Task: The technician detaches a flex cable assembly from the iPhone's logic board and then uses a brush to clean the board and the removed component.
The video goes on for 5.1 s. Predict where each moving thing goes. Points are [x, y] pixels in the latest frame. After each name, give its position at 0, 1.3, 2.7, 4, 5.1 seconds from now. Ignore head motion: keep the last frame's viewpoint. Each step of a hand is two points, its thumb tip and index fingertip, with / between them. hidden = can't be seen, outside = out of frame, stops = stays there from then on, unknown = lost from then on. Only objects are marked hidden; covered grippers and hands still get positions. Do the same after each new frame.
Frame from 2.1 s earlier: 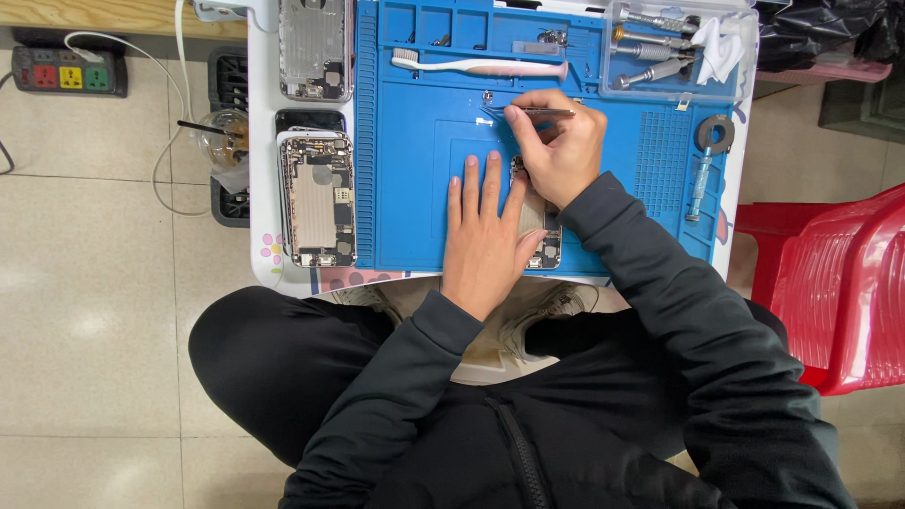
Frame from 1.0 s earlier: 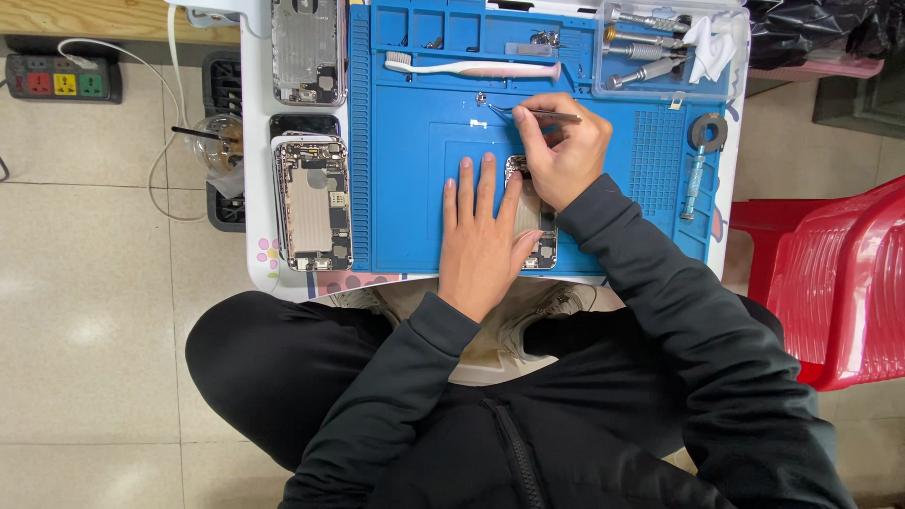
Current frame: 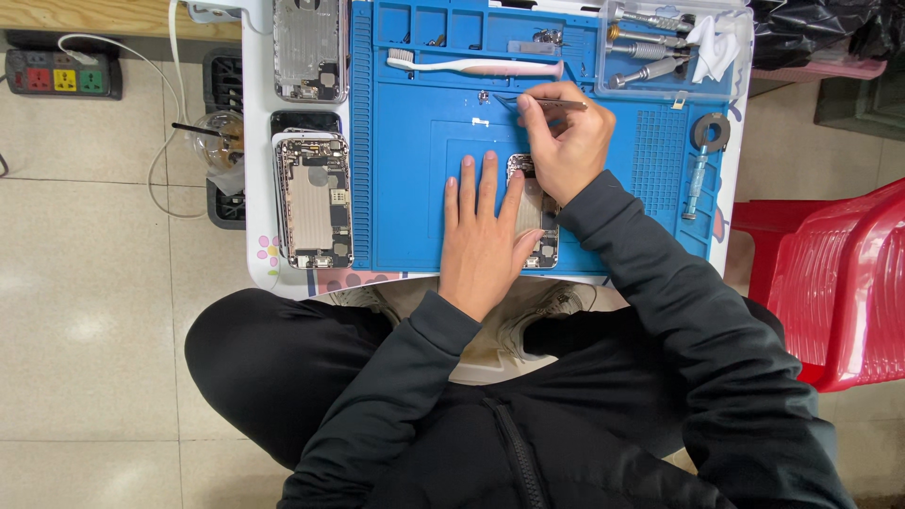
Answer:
curved metal tweezers: [542, 103] [538, 109] [537, 108] [552, 134] [541, 94]
right hand: [524, 97]/[524, 100] [520, 103]/[521, 103] [519, 103]/[519, 103] [540, 127]/[540, 132] [524, 89]/[524, 93]

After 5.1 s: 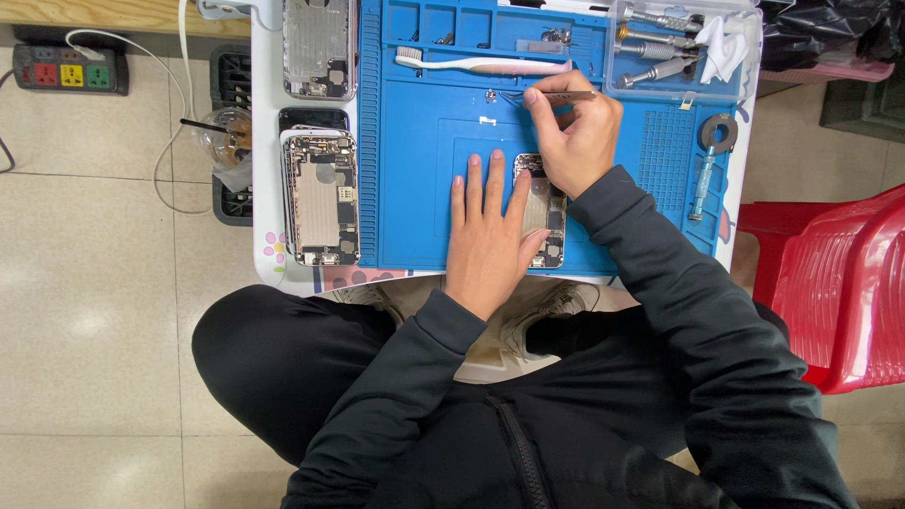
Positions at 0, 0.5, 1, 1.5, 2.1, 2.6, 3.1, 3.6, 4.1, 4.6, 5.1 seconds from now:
curved metal tweezers: [549, 95] [547, 98] [546, 98] [547, 99] [545, 101] [545, 100] [538, 103] [532, 94] [535, 93] [537, 93] [527, 105]
right hand: [532, 89]/[532, 93] [531, 92]/[529, 96] [529, 92]/[529, 95] [529, 94]/[530, 97] [527, 96]/[527, 100] [527, 96]/[527, 100] [520, 97]/[521, 100] [514, 93]/[517, 88] [517, 91]/[520, 89] [519, 88]/[520, 91] [509, 99]/[511, 100]

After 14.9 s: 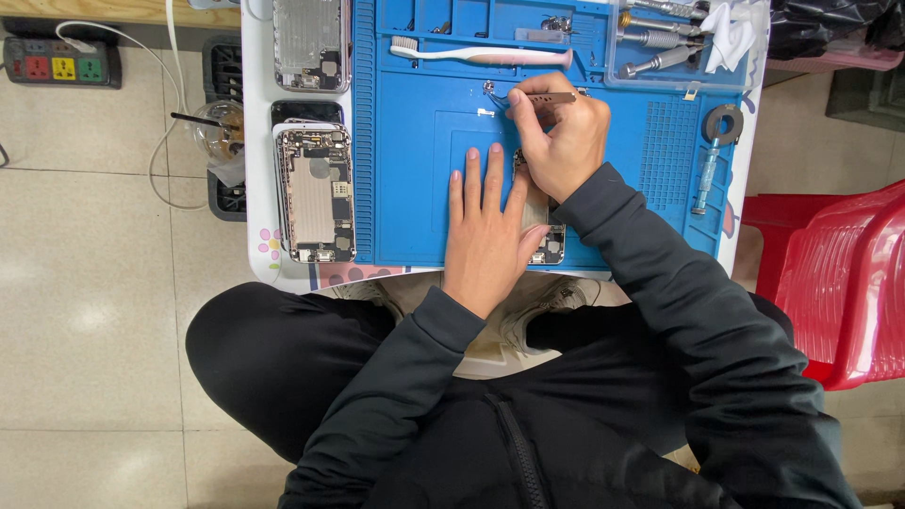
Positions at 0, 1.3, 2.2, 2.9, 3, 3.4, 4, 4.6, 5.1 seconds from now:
curved metal tweezers: [532, 99] [549, 92] [543, 93] [541, 87] [540, 87] [543, 88] [543, 86] [537, 92] [513, 97]
right hand: [515, 94]/[514, 95] [527, 84]/[528, 88] [529, 86]/[526, 92] [526, 79]/[524, 85] [525, 80]/[526, 84] [527, 79]/[526, 85] [526, 79]/[526, 83] [516, 85]/[515, 88] [493, 90]/[495, 92]

